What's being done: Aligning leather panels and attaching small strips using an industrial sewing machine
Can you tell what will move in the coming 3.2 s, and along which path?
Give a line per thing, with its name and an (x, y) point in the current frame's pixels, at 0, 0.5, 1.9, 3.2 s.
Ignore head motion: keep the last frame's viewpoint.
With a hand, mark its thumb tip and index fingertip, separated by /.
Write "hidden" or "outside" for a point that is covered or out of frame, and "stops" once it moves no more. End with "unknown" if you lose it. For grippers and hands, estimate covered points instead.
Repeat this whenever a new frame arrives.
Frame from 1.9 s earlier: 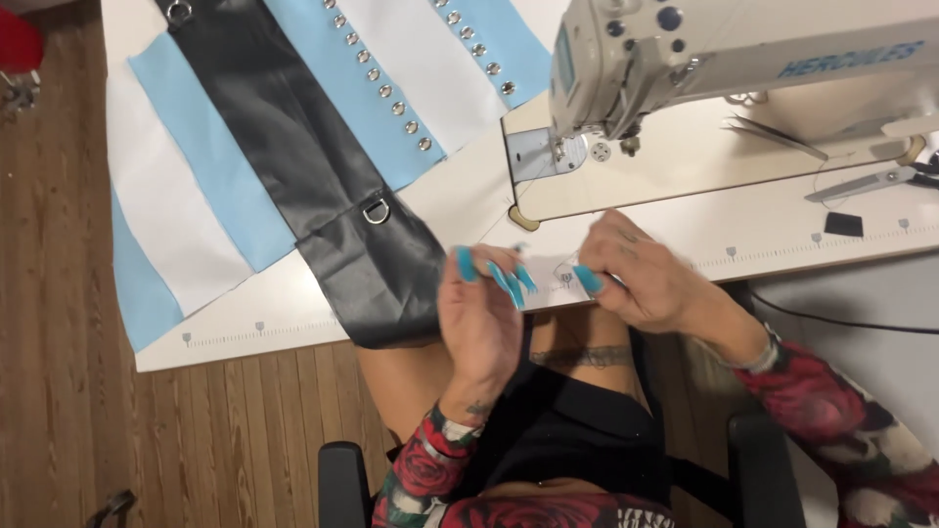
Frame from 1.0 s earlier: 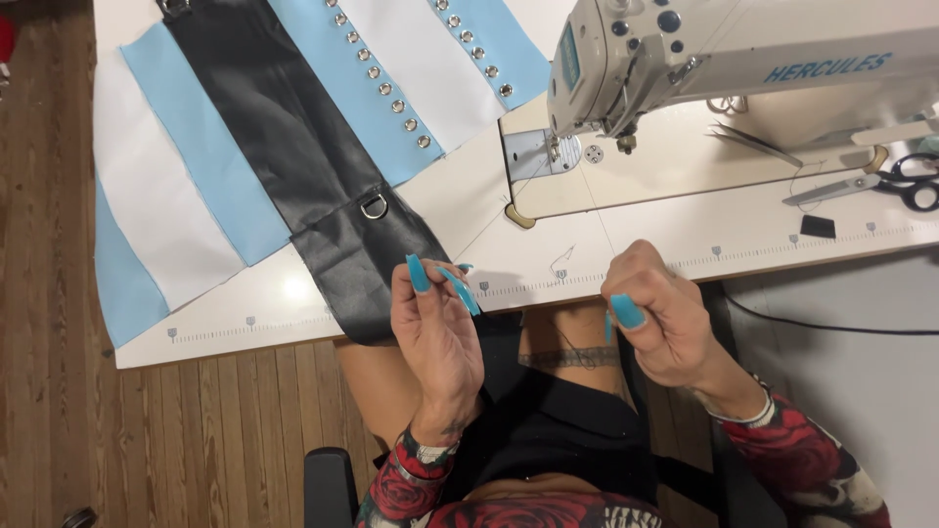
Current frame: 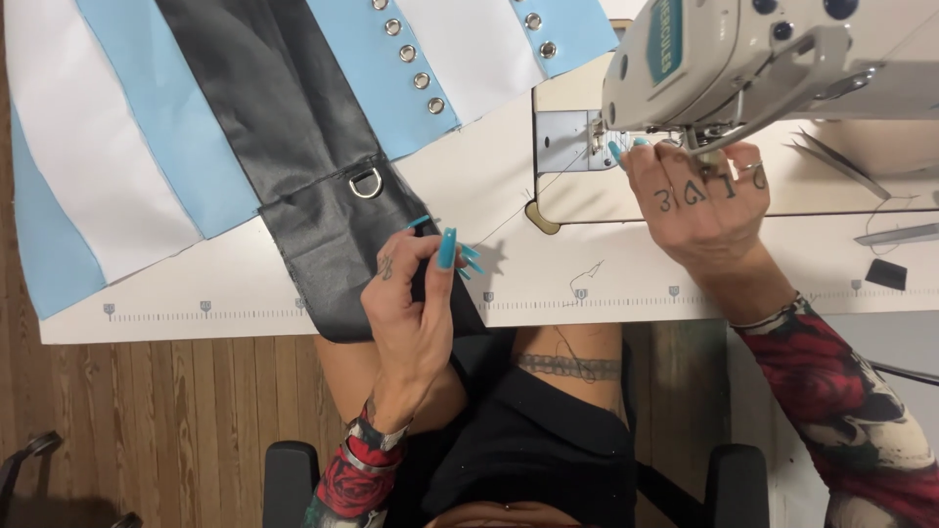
thin black sewing thread: (524, 207) (520, 202) (514, 214) (589, 219)
left hand: (444, 250)/(457, 256) (435, 249)/(448, 254) (621, 151)/(593, 130) (549, 227)/(544, 251)
right hand: (649, 146)/(646, 158) (620, 138)/(647, 147) (631, 115)/(629, 100) (622, 260)/(633, 229)

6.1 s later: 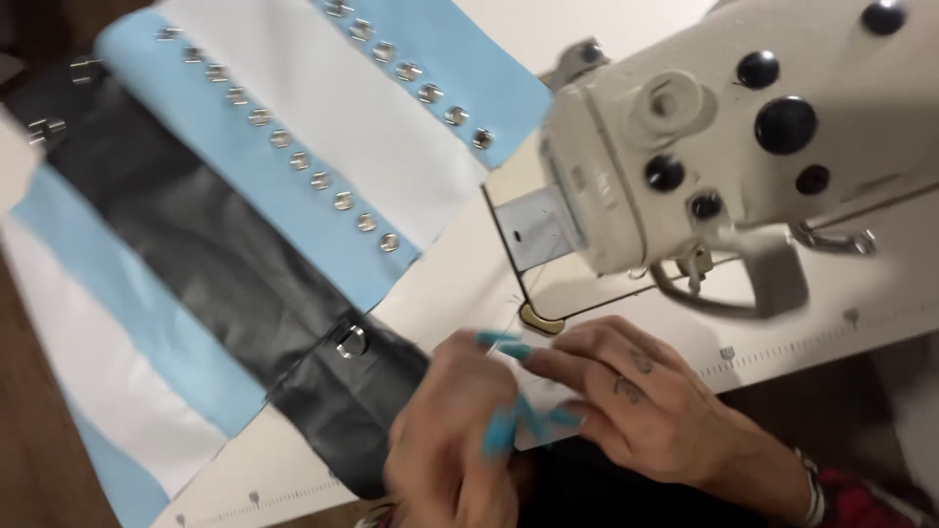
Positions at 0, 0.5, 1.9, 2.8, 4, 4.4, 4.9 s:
thin black sewing thread: hidden (495, 384) (464, 357) hidden hidden hidden hidden
left hand: (485, 394)/(507, 420) (450, 465)/(480, 480) (490, 239)/(508, 215) (484, 256)/(481, 223) (473, 247)/(475, 197) (489, 252)/(478, 203) (499, 250)/(486, 201)
right hand: (562, 410)/(540, 356) (519, 470)/(511, 449) (619, 312)/(620, 278) (616, 311)/(623, 282) (604, 318)/(611, 289) (601, 325)/(609, 295) (607, 325)/(611, 295)

